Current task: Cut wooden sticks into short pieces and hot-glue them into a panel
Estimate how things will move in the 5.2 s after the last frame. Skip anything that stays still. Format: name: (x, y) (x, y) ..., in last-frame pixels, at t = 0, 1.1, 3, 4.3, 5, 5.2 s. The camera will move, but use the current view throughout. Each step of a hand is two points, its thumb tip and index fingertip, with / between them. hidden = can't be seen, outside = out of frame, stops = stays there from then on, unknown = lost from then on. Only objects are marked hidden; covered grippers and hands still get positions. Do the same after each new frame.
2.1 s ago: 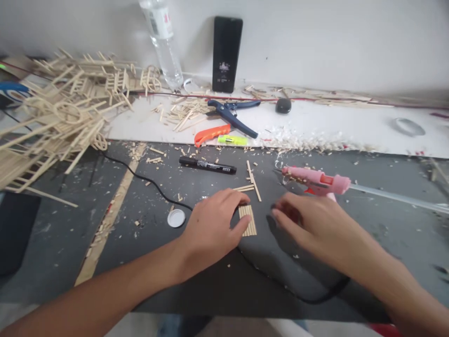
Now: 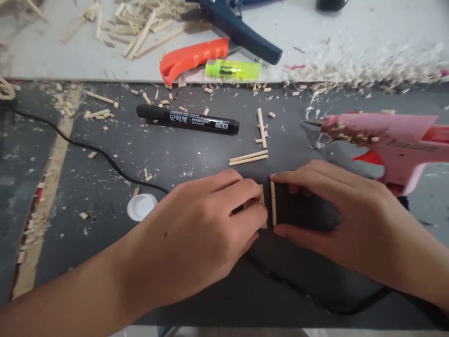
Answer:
wooden stick panel: (261, 206) (255, 208) (255, 201) (262, 217) hidden (215, 158)
short wooden stick: (273, 203) (262, 205) (265, 194) hidden hidden hidden
left hand: (255, 224)/(259, 223) (246, 224)/(255, 230) (252, 230)/(255, 229) (312, 237)/(292, 200) unknown
right hand: (280, 216)/(274, 187) (278, 217)/(274, 177) (286, 215)/(290, 240) (287, 229)/(289, 190) outside (244, 10)/outside

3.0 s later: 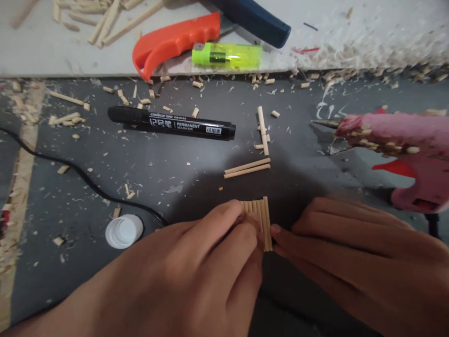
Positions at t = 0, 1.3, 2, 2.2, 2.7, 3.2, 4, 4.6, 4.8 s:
wooden stick panel: (255, 221) (265, 266) hidden hidden hidden hidden hidden hidden hidden
dark blue cutting pliers: (253, 17) (253, 17) (253, 17) (253, 17) outside outside hidden (357, 226) (330, 221)

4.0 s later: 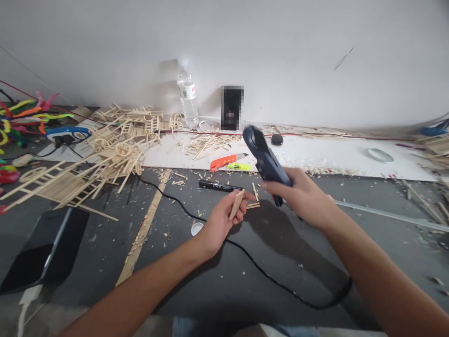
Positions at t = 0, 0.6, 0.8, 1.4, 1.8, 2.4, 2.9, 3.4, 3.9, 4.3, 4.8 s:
wooden stick panel: (237, 204) (260, 215) (259, 213) (254, 212) (251, 212) (245, 200) (248, 200) (253, 197) (252, 209) (253, 213) (251, 214)
dark blue cutting pliers: (267, 164) (281, 214) (277, 216) (274, 217) (271, 213) (240, 154) (223, 147) (230, 148) stops
left hand: (240, 190)/(255, 201) (261, 201)/(269, 224) (261, 198)/(269, 232) (255, 200)/(267, 214) (253, 200)/(264, 210) (248, 186)/(254, 198) (253, 196)/(255, 200) (253, 202)/(252, 197) (257, 206)/(251, 206) (258, 208)/(251, 210) (259, 211)/(250, 212)
right hand: (260, 177)/(269, 189) (277, 229)/(275, 221) (280, 229)/(274, 222) (278, 225)/(288, 231) (277, 224)/(291, 232) (241, 171)/(253, 176) (224, 154)/(227, 145) (246, 150)/(231, 159) (262, 229)/(261, 223) (267, 226)/(266, 223) (267, 224)/(266, 227)

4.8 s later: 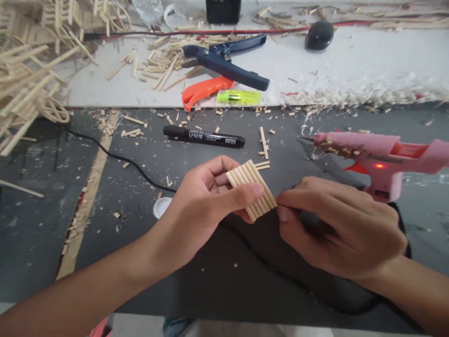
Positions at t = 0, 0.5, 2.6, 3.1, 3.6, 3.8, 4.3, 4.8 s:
wooden stick panel: (252, 190) (262, 199) (289, 235) (286, 217) (284, 198) (289, 202) stops
pink hot glue gun: (382, 157) (382, 157) (340, 43) (392, 22) (408, 186) (400, 208) stops
left hand: (271, 185)/(251, 186) (290, 210)/(266, 195) (326, 241)/(319, 229) (333, 224)/(302, 201) (296, 197)/(277, 184) (297, 199)/(288, 190) stops

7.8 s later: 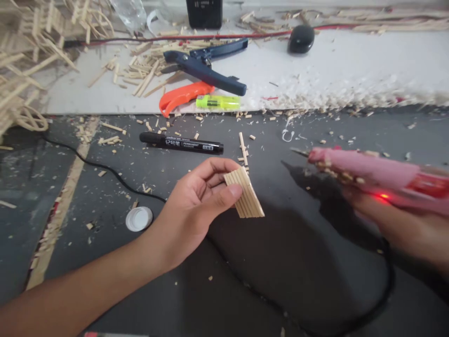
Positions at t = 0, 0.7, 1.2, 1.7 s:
wooden stick panel: (244, 193) (243, 223) stops
pink hot glue gun: (379, 178) (409, 168) stops
left hand: (246, 182)/(241, 175) (247, 215)/(240, 203) (230, 197)/(231, 197) (205, 154)/(210, 156)
right hand: (337, 191)/(321, 169) (314, 220)/(307, 215) (243, 137)/(244, 135) (258, 138)/(254, 129)

